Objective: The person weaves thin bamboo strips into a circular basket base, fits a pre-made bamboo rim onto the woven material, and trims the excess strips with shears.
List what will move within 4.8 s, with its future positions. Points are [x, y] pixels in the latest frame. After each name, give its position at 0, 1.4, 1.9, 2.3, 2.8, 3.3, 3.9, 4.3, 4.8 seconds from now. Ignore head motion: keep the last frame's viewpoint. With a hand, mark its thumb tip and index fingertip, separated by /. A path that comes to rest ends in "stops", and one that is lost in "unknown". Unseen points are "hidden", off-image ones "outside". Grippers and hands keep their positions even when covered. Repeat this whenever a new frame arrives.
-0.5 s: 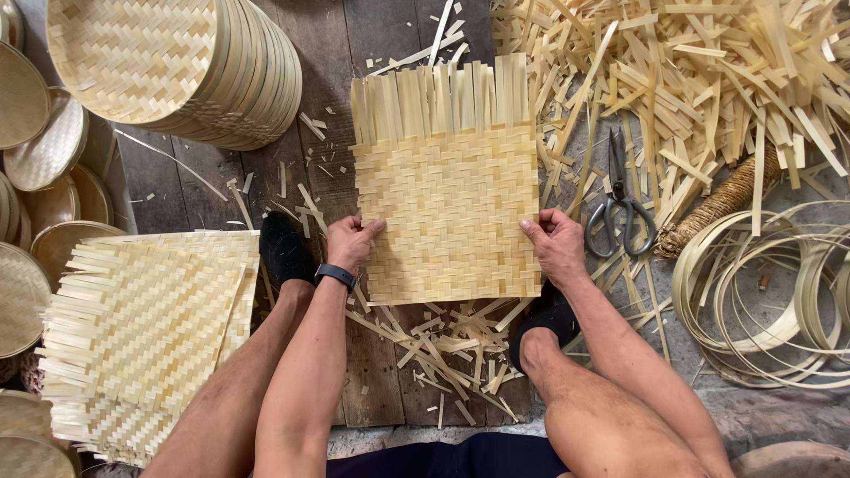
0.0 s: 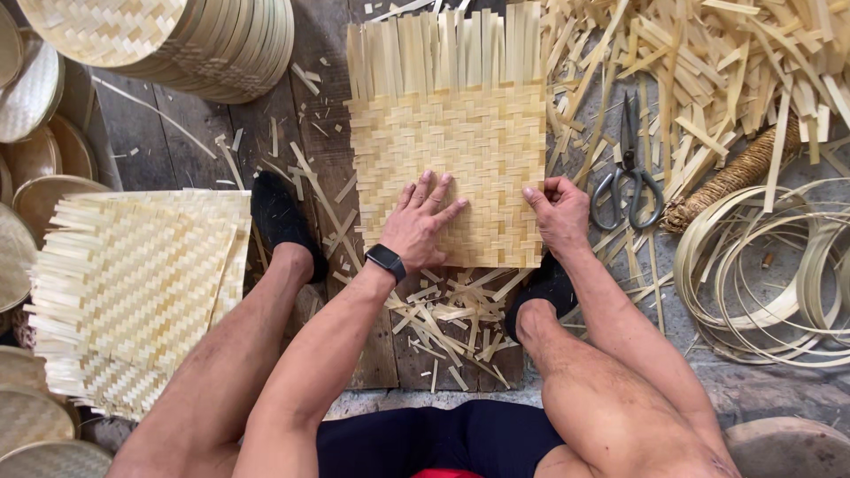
round bamboo rim hoop: hidden [756, 239] [743, 166] [513, 229] [541, 315] [531, 261] [507, 196] [492, 179] [465, 171]
left hand: [446, 262]/[468, 197] [446, 256]/[464, 192] [452, 114]/[477, 121] [396, 163]/[423, 171] [442, 202]/[444, 236] [412, 185]/[425, 221] [351, 165]/[368, 204] [352, 163]/[373, 195] [343, 171]/[361, 165]
right hand: [526, 189]/[532, 187] [732, 271]/[739, 273] [829, 315]/[804, 291] [646, 244]/[705, 149] [461, 231]/[538, 234] [565, 155]/[613, 190] [681, 150]/[643, 195] [661, 151]/[613, 179] [568, 170]/[579, 153]

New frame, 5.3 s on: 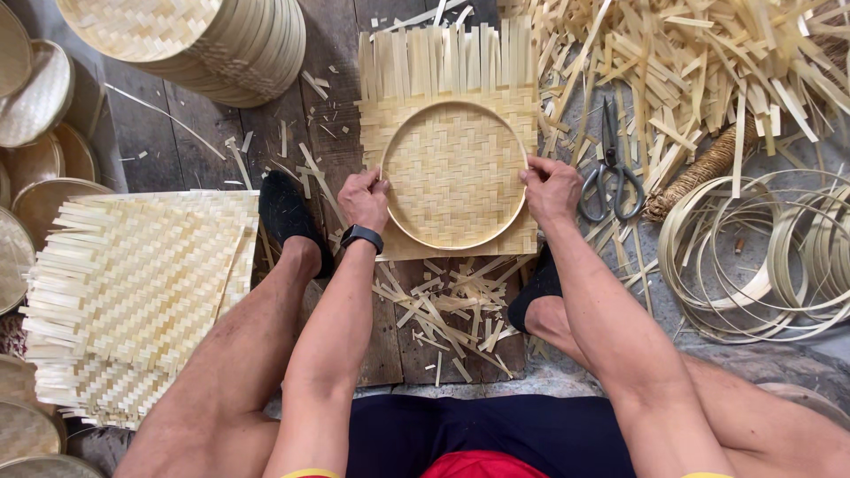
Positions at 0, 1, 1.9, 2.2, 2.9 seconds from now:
left hand: [384, 184]/[378, 167] [385, 187]/[376, 177] [385, 188]/[381, 182] [425, 129]/[409, 116] [451, 101]/[452, 95]
right hand: [523, 173]/[530, 159] [522, 169]/[529, 165] [521, 172]/[528, 169] [434, 240]/[439, 187] [417, 232]/[418, 197]

